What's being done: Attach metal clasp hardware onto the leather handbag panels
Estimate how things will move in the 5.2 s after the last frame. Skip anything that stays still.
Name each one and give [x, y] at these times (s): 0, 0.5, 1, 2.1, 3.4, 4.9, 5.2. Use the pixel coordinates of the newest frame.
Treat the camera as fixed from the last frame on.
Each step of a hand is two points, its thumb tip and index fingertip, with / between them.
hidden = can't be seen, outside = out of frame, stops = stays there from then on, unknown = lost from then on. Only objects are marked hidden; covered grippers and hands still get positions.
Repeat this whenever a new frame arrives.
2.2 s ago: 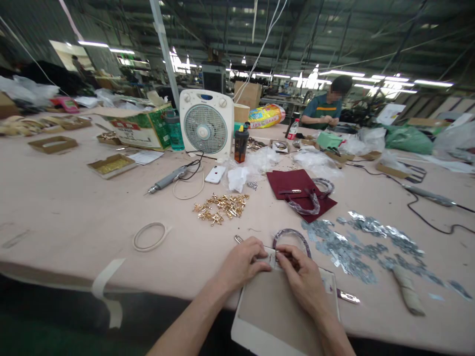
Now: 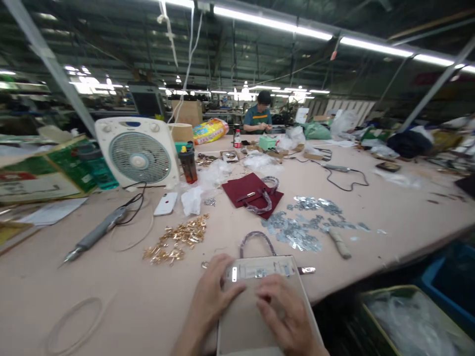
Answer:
beige handbag panel with handle: [261, 309] [278, 301] [267, 280] [262, 311] [262, 307] [261, 308] [272, 307]
tape-wrapped pressing tool: [338, 243] [338, 243] [338, 243] [302, 273] [290, 245] [286, 260] [295, 255]
left hand: [240, 284]/[236, 262] [268, 287]/[270, 272] [293, 289]/[292, 270] [290, 287]/[289, 274] [292, 284]/[279, 255] [291, 281]/[279, 254] [255, 274]/[255, 252]
right hand: [259, 303]/[253, 299] [349, 313]/[325, 312] [352, 229]/[351, 225] [318, 255]/[311, 269] [295, 222]/[292, 236] [290, 238]/[288, 256] [300, 228]/[298, 241]

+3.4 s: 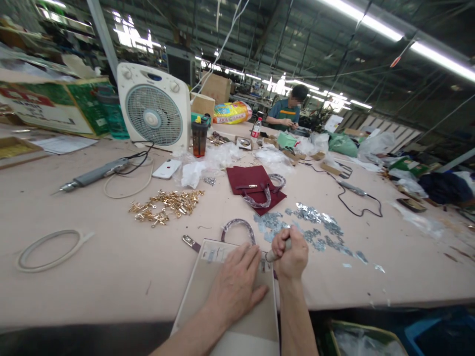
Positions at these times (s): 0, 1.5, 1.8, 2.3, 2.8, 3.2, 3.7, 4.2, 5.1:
beige handbag panel with handle: [230, 300] [228, 301] [239, 305] [237, 303] [235, 303] [236, 301] [227, 301] [224, 304] [226, 306]
tape-wrapped pressing tool: [280, 250] [270, 263] [282, 262] [269, 268] [258, 271] [250, 268] [257, 257] [249, 243] [242, 255]
left hand: [268, 289]/[264, 256] [268, 286]/[265, 255] [233, 265]/[240, 244] [238, 265]/[247, 261] [236, 264]/[244, 260] [237, 263]/[243, 262] [234, 265]/[242, 247] [236, 263]/[244, 251] [245, 279]/[242, 258]
right hand: [293, 228]/[285, 241] [282, 243]/[274, 260] [297, 237]/[290, 248] [296, 251]/[278, 265] [278, 267]/[257, 279] [258, 259]/[241, 275] [281, 236]/[268, 251] [258, 215]/[249, 230] [252, 231]/[244, 249]

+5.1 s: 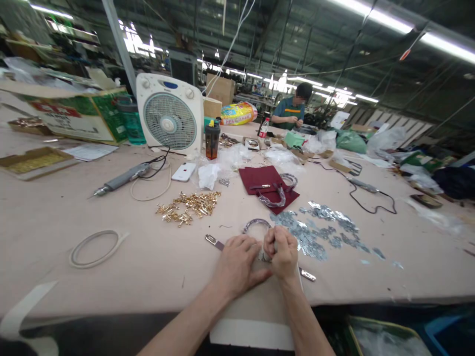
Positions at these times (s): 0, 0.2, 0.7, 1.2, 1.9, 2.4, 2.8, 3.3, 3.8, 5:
tape-wrapped pressing tool: [270, 249] [274, 247] [282, 249] [280, 245] [266, 244] [267, 254] [270, 260] [264, 257] hidden [289, 265]
left hand: [271, 272]/[266, 253] [270, 274]/[266, 251] [271, 275]/[265, 250] [272, 276]/[265, 250] [274, 270]/[265, 252] [269, 267]/[266, 252] [271, 269]/[265, 252] [266, 263]/[265, 254] [269, 270]/[264, 252] [236, 255]/[239, 238]
right hand: [279, 228]/[271, 244] [284, 226]/[276, 244] [291, 231]/[282, 250] [290, 223]/[282, 238] [271, 222]/[265, 237] [276, 242]/[271, 259] [287, 249]/[279, 267] [263, 242]/[262, 260] unknown

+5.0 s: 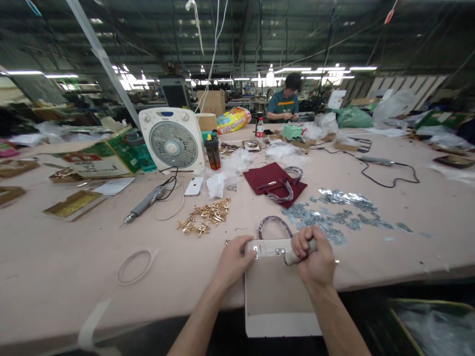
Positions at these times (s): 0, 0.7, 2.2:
tape-wrapped pressing tool: [300, 252] [259, 257] [254, 245]
left hand: [253, 253]/[253, 237] [253, 254]/[259, 244] [261, 271]/[258, 249]
right hand: [315, 226]/[309, 240] [265, 247]/[256, 262] [260, 222]/[258, 238]

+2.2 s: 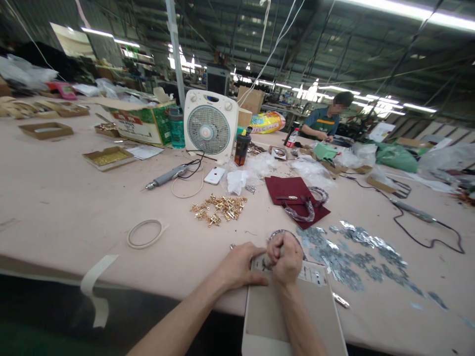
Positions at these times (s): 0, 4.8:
beige handbag panel with handle: [292, 311] [293, 299]
left hand: [269, 286]/[270, 261] [177, 289]/[161, 313]
right hand: [287, 237]/[278, 251] [274, 284]/[273, 280]

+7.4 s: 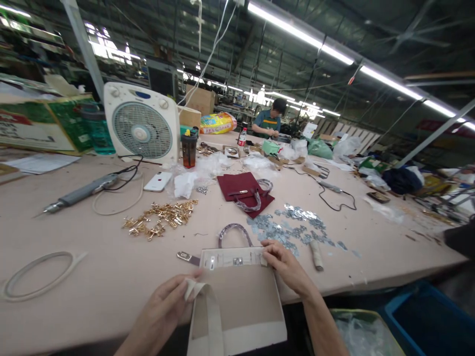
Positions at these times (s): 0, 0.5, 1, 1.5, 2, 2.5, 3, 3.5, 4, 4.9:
long masking tape strip: [212, 314] [181, 318] [197, 314] [198, 325] [208, 314] outside outside outside outside [207, 307]
small masking tape piece: hidden hidden hidden hidden hidden hidden hidden [244, 264] [235, 261] [234, 260]
left hand: [191, 282]/[199, 280] [194, 276]/[198, 280] [215, 287]/[220, 284] [209, 308]/[216, 264] [210, 306]/[220, 273] [214, 305]/[217, 315] [215, 294]/[215, 304] [217, 291]/[216, 302] [216, 291]/[218, 301] [214, 300]/[219, 273]
right hand: [264, 251]/[266, 262] [260, 258]/[260, 259] [258, 247]/[258, 248] [249, 269]/[246, 260] [218, 304]/[209, 307] [221, 303]/[218, 311] [226, 300]/[217, 305] [251, 271]/[247, 270] [237, 255]/[235, 261] [236, 250]/[236, 248]

